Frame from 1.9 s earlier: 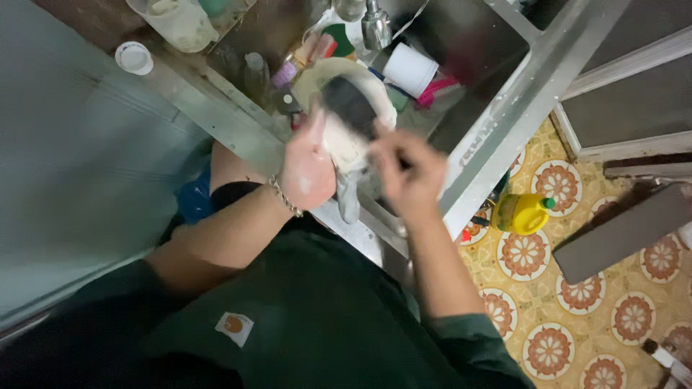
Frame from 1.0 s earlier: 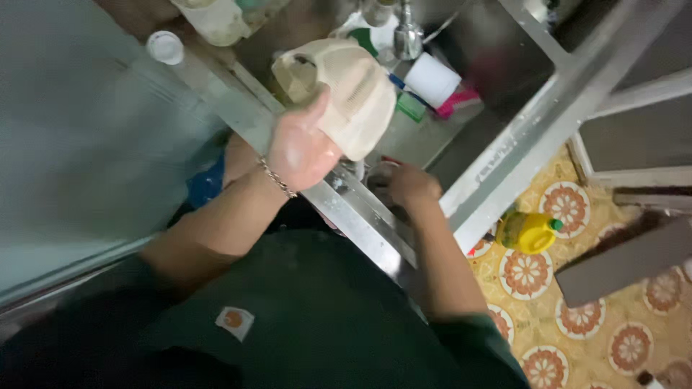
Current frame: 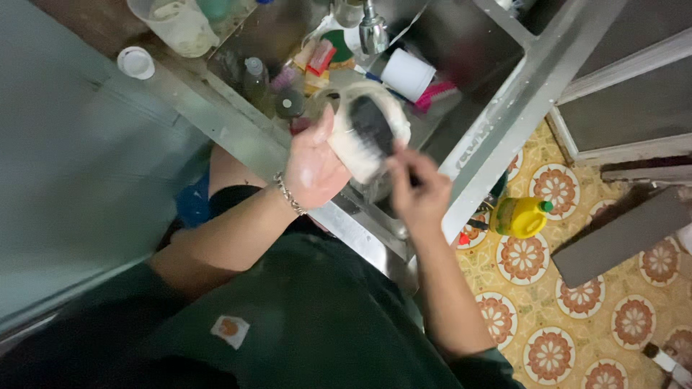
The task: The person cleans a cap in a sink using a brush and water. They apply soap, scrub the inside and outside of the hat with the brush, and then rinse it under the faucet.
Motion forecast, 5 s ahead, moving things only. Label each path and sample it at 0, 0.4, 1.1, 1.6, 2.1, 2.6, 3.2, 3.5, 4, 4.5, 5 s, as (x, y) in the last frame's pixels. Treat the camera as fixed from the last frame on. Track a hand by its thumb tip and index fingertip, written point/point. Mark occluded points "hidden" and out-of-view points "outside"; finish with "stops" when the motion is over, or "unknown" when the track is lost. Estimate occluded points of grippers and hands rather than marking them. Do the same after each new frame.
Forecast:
cream and olive baseball cap: (355, 128) (358, 136) (345, 129) (354, 151) (363, 150) (353, 149) (351, 147) (352, 149) (349, 147) (360, 140) (348, 127)
black scrub brush: (381, 138) (408, 128) (362, 148) (393, 136) (418, 133) (409, 145) (398, 143) (399, 144) (394, 150) (338, 177) (374, 159)
left hand: (330, 103)/(373, 100) (337, 115)/(374, 110) (355, 161)/(370, 134) (366, 204)/(372, 148) (372, 205)/(379, 146) (371, 206)/(381, 144) (358, 141)/(357, 117) (359, 158)/(363, 132) (340, 189)/(355, 155) (326, 111)/(366, 129) (323, 112)/(360, 102)
right hand: (388, 156)/(392, 155) (414, 147)/(417, 138) (372, 172)/(376, 162) (399, 154)/(404, 151) (433, 151)/(433, 143) (413, 169)/(421, 153) (400, 167)/(402, 148) (400, 164)/(406, 153) (399, 167)/(405, 156) (351, 197)/(355, 180) (389, 178)/(391, 169)

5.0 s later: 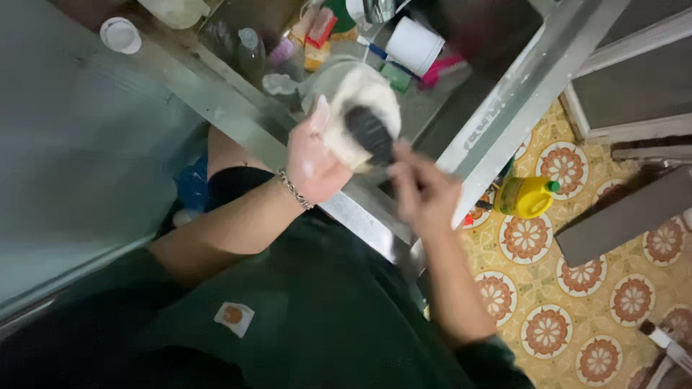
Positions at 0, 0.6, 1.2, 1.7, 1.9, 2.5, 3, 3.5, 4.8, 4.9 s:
cream and olive baseball cap: (351, 108) (360, 109) (365, 120) (360, 131) (358, 120) (373, 85) (390, 77) (363, 69) (351, 80) (348, 90)
black scrub brush: (378, 143) (380, 150) (384, 140) (419, 129) (374, 148) (518, 86) (465, 149) (421, 159) (343, 144) (351, 144)
left hand: (324, 91)/(364, 80) (324, 84)/(371, 80) (350, 101)/(375, 111) (343, 107)/(378, 117) (346, 120)/(367, 118) (380, 160)/(392, 144) (325, 99)/(295, 45) (399, 132)/(373, 117) (333, 148)/(315, 135) (311, 152)/(304, 141)
right hand: (395, 163)/(397, 153) (393, 172)/(396, 161) (402, 162)/(398, 159) (430, 148)/(430, 138) (388, 166)/(392, 152) (476, 91)/(475, 108) (412, 166)/(436, 163) (383, 156)/(400, 139) (349, 166)/(353, 162) (360, 166)/(366, 165)

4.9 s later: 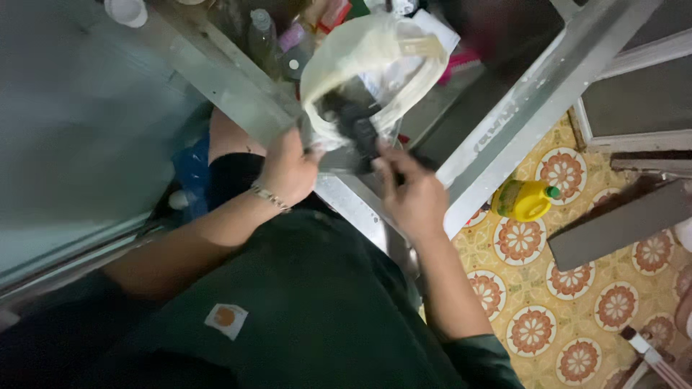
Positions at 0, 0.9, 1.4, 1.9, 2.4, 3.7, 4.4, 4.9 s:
cream and olive baseball cap: (365, 81) (350, 54) (374, 63) (382, 73) (360, 50) (418, 56) (399, 65) (399, 74)
black scrub brush: (365, 138) (355, 143) (376, 123) (384, 151) (419, 148) (394, 164) stops
left hand: (323, 143)/(315, 131) (324, 106)/(293, 85) (358, 132)/(348, 97) (352, 157)/(344, 115) (315, 100)/(298, 62) unknown
right hand: (374, 162)/(380, 161) (366, 173)/(366, 162) (393, 153)/(394, 142) (392, 170)/(395, 159) (426, 173)/(427, 161) (421, 59)/(424, 53) (426, 70)/(426, 71) (408, 99)/(419, 93)

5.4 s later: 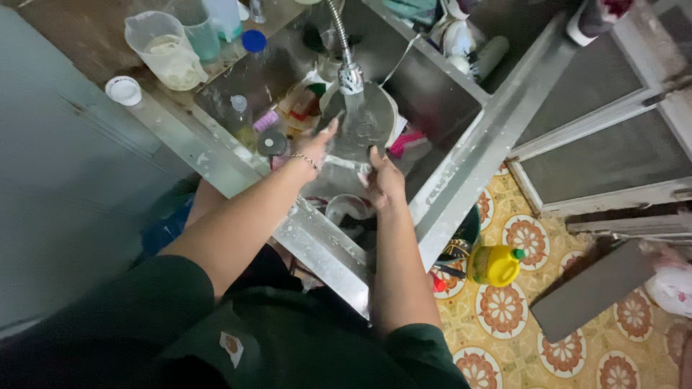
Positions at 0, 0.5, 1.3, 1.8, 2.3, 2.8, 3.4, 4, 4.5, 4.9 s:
cream and olive baseball cap: (357, 128) (369, 110) (331, 120) (329, 134) (330, 140) (354, 135) (361, 130) (331, 121) (337, 116) (337, 114)
left hand: (338, 119)/(330, 129) (353, 107)/(346, 115) (347, 99)/(351, 109) (369, 118)/(333, 92) (348, 102)/(344, 115) (368, 132)/(358, 102) (373, 103)/(370, 115) (362, 112)/(364, 115) (363, 111)/(373, 107) (376, 103)/(378, 94)
right hand: (370, 146)/(375, 150) (373, 127)/(372, 134) (365, 142)/(367, 137) (379, 125)/(373, 146) (371, 142)/(371, 130) (401, 140)/(397, 138) (399, 137)/(407, 135) (356, 142)/(378, 134) (355, 145)/(361, 131) (355, 139)/(362, 131)

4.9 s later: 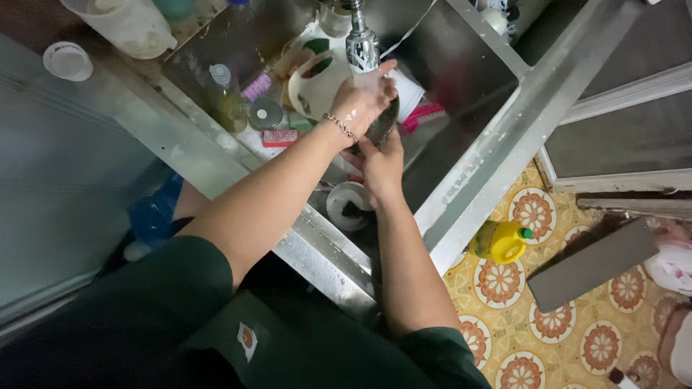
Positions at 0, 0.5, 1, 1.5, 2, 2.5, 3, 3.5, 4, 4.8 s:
cream and olive baseball cap: (337, 97) (335, 92) (393, 80) (391, 82) (420, 96) (408, 115) (381, 138) (353, 137) (343, 147) (360, 140)
black scrub brush: (361, 213) (361, 213) (361, 213) (361, 213) (361, 213) (361, 213) (376, 210) (395, 207) (370, 200) (378, 206)
left hand: (386, 82)/(389, 69) (394, 66)/(364, 94) (366, 81)/(357, 76) (350, 82)/(343, 89) (371, 123)/(367, 109) (368, 130)/(364, 130) (324, 139)/(337, 137) (291, 124)/(316, 113) (304, 156)/(354, 157) (328, 182)/(336, 168)
right hand: (359, 131)/(368, 120) (354, 135)/(358, 124) (402, 119)/(417, 130) (407, 119)/(405, 113) (441, 121)/(428, 113) (398, 171)/(401, 155) (357, 219)/(362, 208) (405, 234)/(400, 230) (374, 233)/(381, 212) (380, 228)/(384, 215)

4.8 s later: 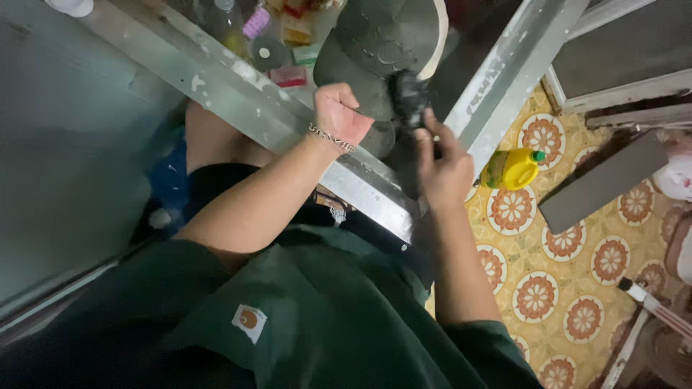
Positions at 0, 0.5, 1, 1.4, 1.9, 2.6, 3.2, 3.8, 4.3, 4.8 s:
cream and olive baseball cap: (381, 52) (393, 54) (396, 59) (399, 61) (405, 63) (407, 57) (370, 73) (367, 62) (366, 61) (368, 80)
black scrub brush: (413, 108) (420, 110) (381, 124) (410, 124) (402, 104) (399, 103) (470, 88) (438, 69) (445, 65) (416, 84)
left hand: (351, 103)/(358, 88) (349, 105)/(357, 89) (346, 106)/(356, 94) (346, 108)/(361, 93) (364, 69)/(385, 71) (342, 44)/(389, 52) (269, 53)/(320, 27) (320, 19)/(320, 24) (307, 37)/(352, 26) (328, 111)/(351, 105)
right hand: (416, 132)/(420, 118) (420, 136)/(423, 126) (397, 142)/(400, 129) (412, 145)/(415, 131) (409, 130)/(417, 110) (407, 131)/(413, 112) (465, 119)/(450, 121) (437, 102)/(447, 84) (446, 91)/(454, 73) (430, 104)/(439, 88)

